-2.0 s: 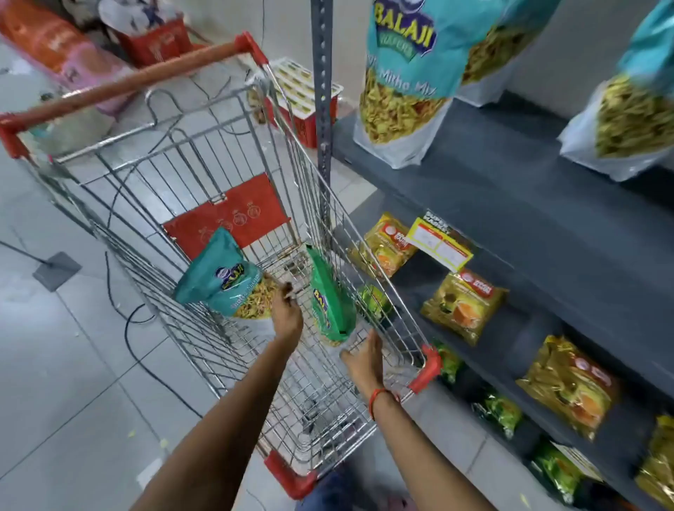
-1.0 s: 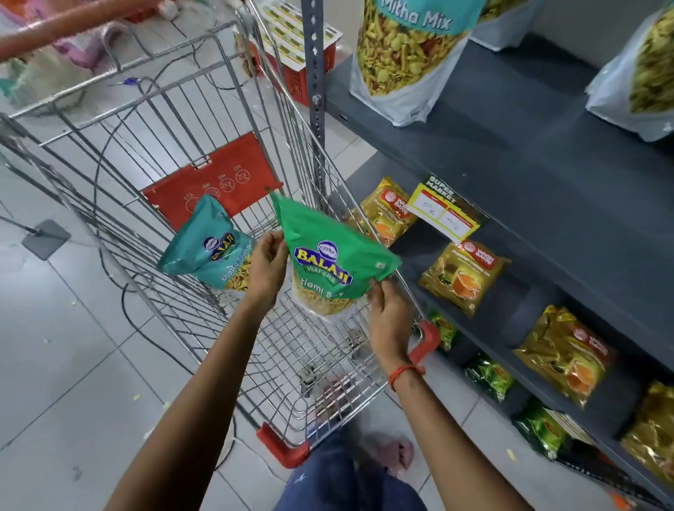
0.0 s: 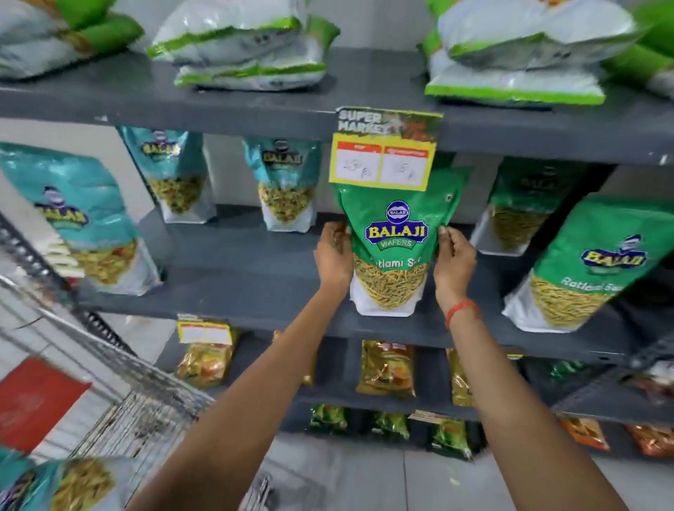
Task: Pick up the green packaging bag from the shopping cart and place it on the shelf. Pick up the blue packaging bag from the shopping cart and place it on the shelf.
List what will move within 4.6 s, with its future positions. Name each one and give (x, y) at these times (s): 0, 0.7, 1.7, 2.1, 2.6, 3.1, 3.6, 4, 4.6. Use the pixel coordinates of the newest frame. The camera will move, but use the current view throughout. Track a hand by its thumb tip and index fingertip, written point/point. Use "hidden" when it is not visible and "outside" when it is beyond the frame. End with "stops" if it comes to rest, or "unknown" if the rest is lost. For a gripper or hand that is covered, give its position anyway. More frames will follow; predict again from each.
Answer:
green Balaji Ratlami Sev bag: (395, 240) (419, 239) hidden hidden hidden hidden (423, 244) stops
blue Balaji Khatta Mitha bag: (53, 485) (53, 485) (53, 485) (39, 505) (72, 469) (65, 402) (190, 248) (246, 218) (251, 223)
left hand: (343, 235)/(343, 231) (379, 235)/(371, 224) outside outside outside outside (123, 265)/(130, 264) (196, 222)/(203, 224) (236, 271)/(231, 251)
right hand: (444, 232)/(433, 232) (461, 235)/(471, 225) (59, 467)/(63, 445) (68, 461)/(66, 453) (95, 446)/(88, 453) (107, 366)/(115, 376) (239, 253)/(231, 256) (285, 224)/(282, 224) (248, 273)/(268, 249)

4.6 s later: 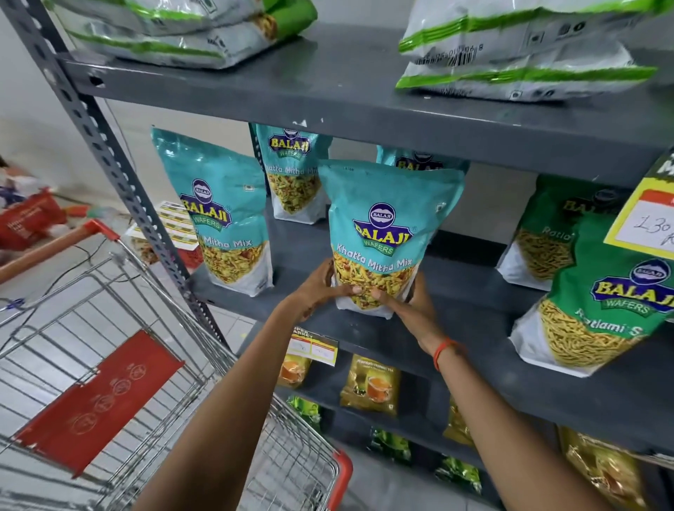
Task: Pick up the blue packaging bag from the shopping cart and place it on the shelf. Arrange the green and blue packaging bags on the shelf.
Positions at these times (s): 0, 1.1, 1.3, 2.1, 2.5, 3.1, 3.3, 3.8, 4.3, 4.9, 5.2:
green Balaji Ratlami Sev bag: (611, 297) (611, 297) (611, 297) (595, 314) (610, 320) (605, 318) (598, 313) (609, 317) (626, 319) stops
blue Balaji Khatta Mitha bag: (381, 238) (371, 257) stops
left hand: (360, 292)/(349, 264) (471, 317)/(453, 272) (539, 328)/(502, 278) (566, 380)/(527, 334) (554, 308)/(557, 309) (573, 384)/(542, 329) (563, 379)/(536, 327) (589, 374)/(535, 311) outside outside outside
right hand: (374, 296)/(394, 270) (497, 309)/(521, 282) (577, 326)/(617, 304) (654, 355)/(628, 336) (673, 341)/(656, 336) (634, 373)/(615, 347) (616, 368)/(611, 346) (637, 366)/(630, 344) outside outside outside

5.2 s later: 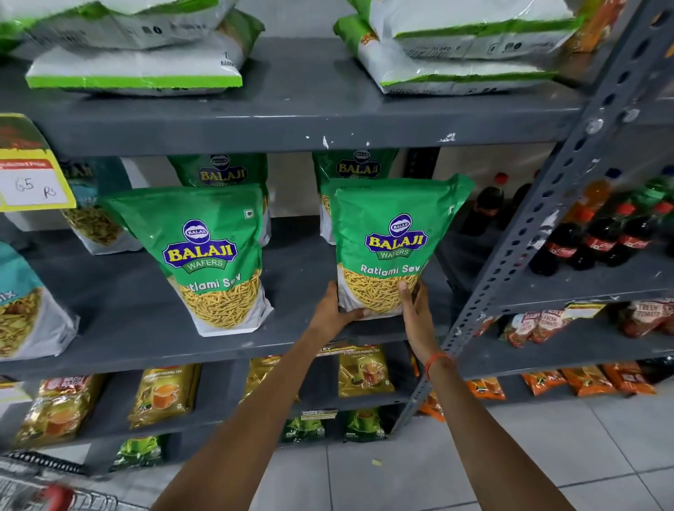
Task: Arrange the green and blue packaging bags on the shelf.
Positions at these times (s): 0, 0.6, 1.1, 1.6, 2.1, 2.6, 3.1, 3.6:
green Balaji Ratlami Sev bag: (206, 260) (209, 258) (224, 259) (218, 260) stops
blue Balaji Khatta Mitha bag: (26, 306) (26, 306) (26, 306) (26, 306) (20, 275) (24, 272) outside outside
green Balaji Ratlami Sev bag: (392, 248) (413, 260) (413, 260) (413, 260) (413, 260) (413, 260) hidden hidden
left hand: (371, 311)/(343, 276) (206, 305)/(144, 275) (222, 323)/(206, 298) (105, 297)/(45, 262) outside outside outside outside
right hand: (400, 283)/(410, 274) (239, 301)/(247, 282) (237, 300)/(239, 288) (119, 283)/(151, 250) (12, 333)/(56, 302) (3, 330)/(58, 296) outside outside

